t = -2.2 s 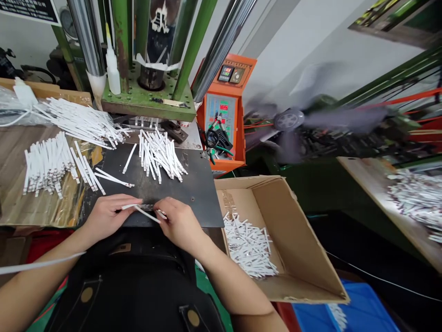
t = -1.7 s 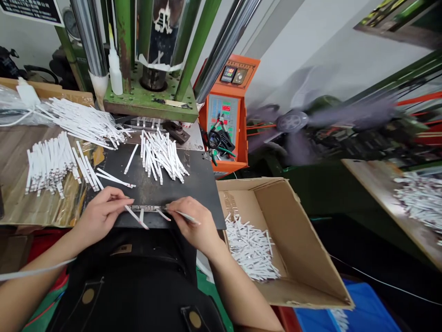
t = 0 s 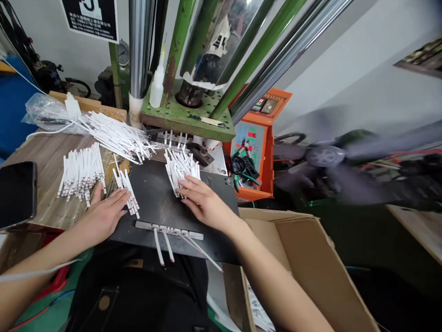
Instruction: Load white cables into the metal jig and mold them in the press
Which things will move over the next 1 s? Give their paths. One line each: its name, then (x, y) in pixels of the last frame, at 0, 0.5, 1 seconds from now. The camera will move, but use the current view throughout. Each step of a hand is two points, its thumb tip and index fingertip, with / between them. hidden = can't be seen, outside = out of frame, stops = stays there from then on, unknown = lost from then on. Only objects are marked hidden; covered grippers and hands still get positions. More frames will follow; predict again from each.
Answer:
slotted metal jig bar: (175, 141) (176, 130) (181, 132)
left hand: (121, 208)/(132, 193) (158, 131)/(165, 123) (164, 131)/(163, 140)

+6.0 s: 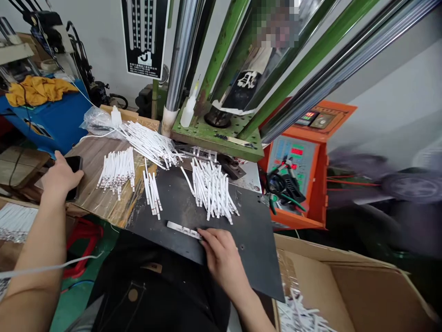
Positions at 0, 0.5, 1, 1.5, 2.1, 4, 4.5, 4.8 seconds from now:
slotted metal jig bar: (204, 154) (204, 154) (204, 154) (204, 154) (204, 154) (204, 154) (204, 154) (203, 143)
slotted metal jig bar: (188, 231) (175, 230) (175, 230) (181, 230) (186, 226) (179, 230) (187, 229) (187, 229)
bunch of short white cables: (152, 193) (153, 191) (170, 185) (159, 194) (190, 225) (189, 241) stops
left hand: (86, 170)/(59, 153) (149, 207)/(154, 205) (160, 206)/(163, 198) (163, 204)/(166, 202) (179, 220)/(184, 222) (63, 153)/(37, 143) (160, 164)/(171, 161) unknown
right hand: (208, 241)/(199, 231) (159, 196)/(161, 192) (172, 195)/(170, 198) (212, 219)/(208, 220) (203, 230)/(195, 231) (209, 241)/(203, 231) (242, 162)/(235, 155) (228, 131)/(225, 124)

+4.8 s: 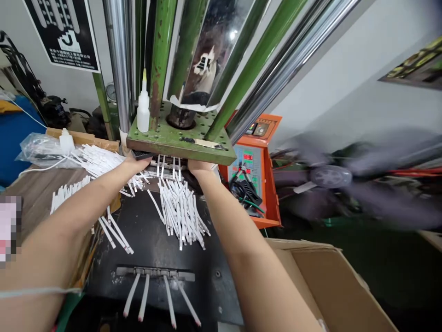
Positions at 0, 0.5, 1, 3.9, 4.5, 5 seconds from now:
slotted metal jig bar: (168, 164) (184, 209) (191, 274) (186, 272) (186, 272) (176, 260)
bunch of short white cables: (168, 168) (183, 215) (226, 234) hidden hidden hidden
right hand: (188, 151)/(185, 144) (197, 216)/(195, 210) (218, 215)/(209, 221) unknown

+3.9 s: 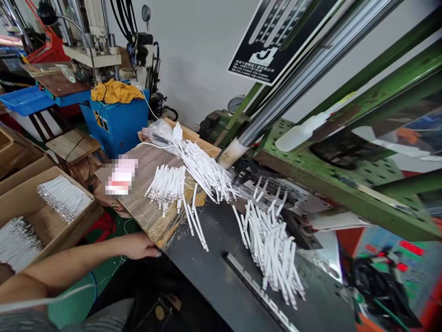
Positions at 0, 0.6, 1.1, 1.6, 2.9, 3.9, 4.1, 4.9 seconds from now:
slotted metal jig bar: (261, 294) (261, 294) (254, 277) (222, 269) (261, 296) (227, 277) (229, 279) (246, 286)
bunch of short white cables: (195, 224) (195, 224) (195, 224) (209, 221) (283, 316) (267, 327) (270, 330) (265, 315)
left hand: (155, 258)/(154, 264) (156, 248)/(157, 255) (200, 290)/(197, 291) (200, 219)/(198, 221) (245, 279)/(243, 286) (209, 248)/(216, 247) (209, 245)/(210, 242) (233, 271)/(232, 278)

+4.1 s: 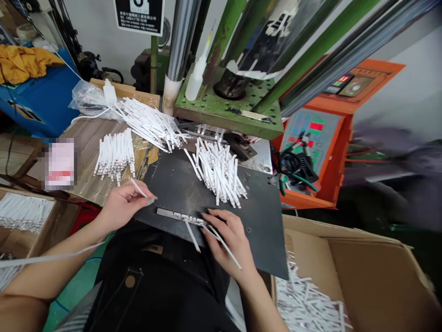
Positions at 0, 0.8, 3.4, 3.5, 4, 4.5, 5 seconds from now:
slotted metal jig bar: (182, 218) (194, 217) (192, 211) stops
slotted metal jig bar: (211, 136) (211, 136) (212, 111) (218, 120) (225, 207) (219, 199) (225, 209)
bunch of short white cables: (211, 136) (211, 136) (211, 118) (218, 124) (286, 175) hidden hidden
bunch of short white cables: (209, 240) (205, 231) (194, 228) stops
left hand: (150, 201)/(151, 198) (178, 211)/(179, 217) unknown
right hand: (207, 228)/(202, 216) (209, 225)/(202, 214) (242, 112)/(234, 111) (242, 127)/(237, 122) (290, 149)/(269, 160) (218, 208)/(227, 180) (266, 194)/(256, 193)

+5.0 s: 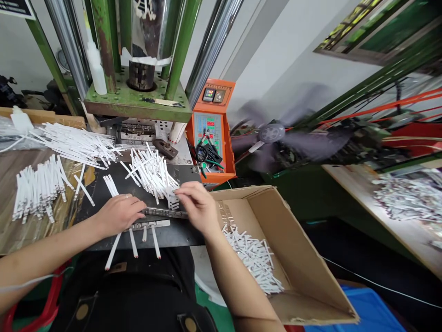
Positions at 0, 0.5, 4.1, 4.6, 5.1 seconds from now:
slotted metal jig bar: (163, 213) (164, 205) (164, 205) (149, 227) (133, 224)
bunch of short white cables: (111, 186) (111, 186) (111, 186) (111, 186) (105, 198)
left hand: (143, 213)/(143, 209) (128, 202)/(128, 201) unknown
right hand: (180, 192)/(174, 193) (214, 207)/(212, 204) (180, 234)/(177, 225) (171, 227)/(167, 221) (124, 202)/(121, 201)

